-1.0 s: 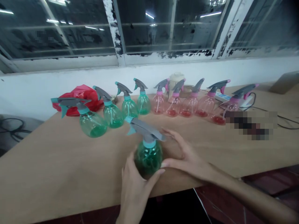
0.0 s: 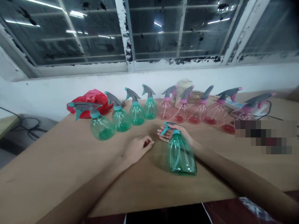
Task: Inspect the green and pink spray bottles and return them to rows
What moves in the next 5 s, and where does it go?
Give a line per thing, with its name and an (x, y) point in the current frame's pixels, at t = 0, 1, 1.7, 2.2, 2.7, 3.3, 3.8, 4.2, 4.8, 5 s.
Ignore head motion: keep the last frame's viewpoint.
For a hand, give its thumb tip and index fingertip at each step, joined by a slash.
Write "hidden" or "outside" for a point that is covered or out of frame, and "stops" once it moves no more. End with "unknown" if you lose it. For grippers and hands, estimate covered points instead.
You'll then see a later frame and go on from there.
green spray bottle: (180, 151) (183, 155) (187, 156) (185, 154) (185, 155) (189, 155) (185, 156) (186, 156) (187, 155) (185, 153)
left hand: (153, 142)/(152, 145) (152, 145)/(150, 137) (153, 148)/(152, 140) (155, 148)/(158, 149) (154, 149)/(155, 152) (154, 150)/(156, 152) (154, 151)/(155, 152) (154, 151)/(156, 153) (156, 148)/(156, 146) (156, 146)/(157, 142)
right hand: (168, 126)/(164, 126) (169, 126)/(163, 128) (169, 128)/(165, 130) (170, 123)/(167, 129) (170, 125)/(165, 129) (172, 123)/(169, 128) (171, 123)/(165, 129) (171, 123)/(165, 129) (178, 119)/(171, 125) (180, 118)/(173, 124)

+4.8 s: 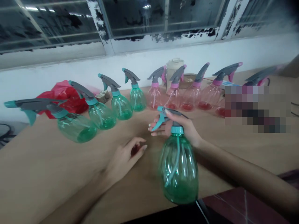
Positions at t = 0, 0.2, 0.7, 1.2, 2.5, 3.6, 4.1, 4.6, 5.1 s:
green spray bottle: (178, 158) (175, 157) (102, 177) (15, 175) (29, 155) stops
green spray bottle: (72, 124) (72, 124) (72, 124) (72, 124) (139, 144) (151, 136) (162, 138) (161, 138) (163, 142)
left hand: (144, 147)/(145, 144) (143, 146)/(145, 140) (123, 188)/(106, 151) (30, 176)/(5, 169) (68, 191)/(63, 174) unknown
right hand: (165, 112)/(157, 120) (168, 111)/(159, 119) outside/(42, 167) (63, 149)/(76, 128) (122, 154)/(137, 141) (136, 115)/(130, 115) (145, 119)/(137, 120) (143, 114)/(138, 118) (143, 114)/(142, 120)

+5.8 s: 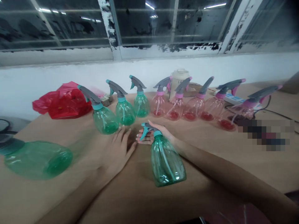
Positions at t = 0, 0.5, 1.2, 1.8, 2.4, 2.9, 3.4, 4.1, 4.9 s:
green spray bottle: (165, 156) (164, 158) (168, 161) (168, 159) (168, 158) (168, 158) (169, 160) (137, 149) (73, 143)
left hand: (135, 142)/(131, 131) (135, 142)/(132, 132) (136, 142)/(133, 133) (136, 143)/(133, 134) (137, 143)/(133, 135) (137, 144)/(133, 135) (137, 144)/(133, 135) (130, 157)/(133, 144) outside/(89, 192)
right hand: (149, 122)/(143, 130) (150, 120)/(143, 131) (149, 123)/(146, 132) (153, 119)/(143, 130) (152, 120)/(144, 130) (152, 119)/(143, 130) (151, 122)/(146, 132) (117, 123)/(113, 114) (12, 135)/(41, 123)

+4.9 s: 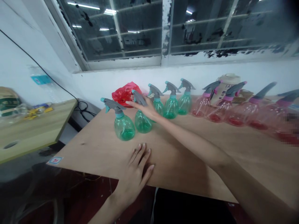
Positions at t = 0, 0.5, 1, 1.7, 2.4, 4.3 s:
green spray bottle: (158, 105) (158, 105) (158, 105) (156, 108) (177, 131) (209, 142)
right hand: (129, 102)/(133, 100) (126, 103)/(130, 98) (144, 111)/(145, 97) (150, 105)/(158, 101) (172, 129)/(176, 118) (201, 106)/(194, 113)

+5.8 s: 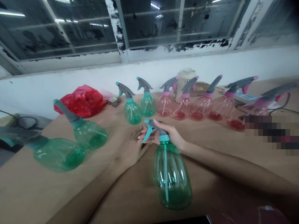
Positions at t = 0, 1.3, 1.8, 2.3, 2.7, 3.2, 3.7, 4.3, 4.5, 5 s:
green spray bottle: (171, 167) (169, 164) (172, 153) (174, 155) (176, 159) (172, 152) (166, 138) (161, 136) (148, 133) (114, 123)
right hand: (154, 121)/(146, 132) (154, 119)/(144, 129) (161, 109)/(154, 118) (158, 113)/(151, 123) (156, 119)/(151, 132) (157, 125)/(148, 127) (157, 142)/(154, 124) (158, 148)/(160, 124) (143, 145)/(150, 123) (101, 135)/(117, 114)

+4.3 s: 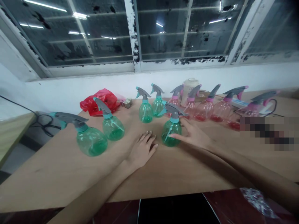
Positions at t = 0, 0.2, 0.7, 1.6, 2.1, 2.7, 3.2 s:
green spray bottle: (172, 129) (162, 127) (132, 119) (129, 116) stops
green spray bottle: (146, 109) (146, 109) (146, 109) (146, 110) (151, 113) (176, 125) (174, 123)
left hand: (157, 145)/(155, 137) (147, 156)/(147, 146) (141, 161)/(141, 151) (141, 161)/(141, 150) (140, 160)/(141, 150) (146, 155)/(146, 143) (160, 133)/(159, 128)
right hand: (172, 135)/(173, 118) (159, 133)/(163, 118) (125, 126)/(135, 111) (145, 106)/(151, 104) (146, 112)/(154, 108) (176, 127)/(172, 117) (164, 110)/(156, 107)

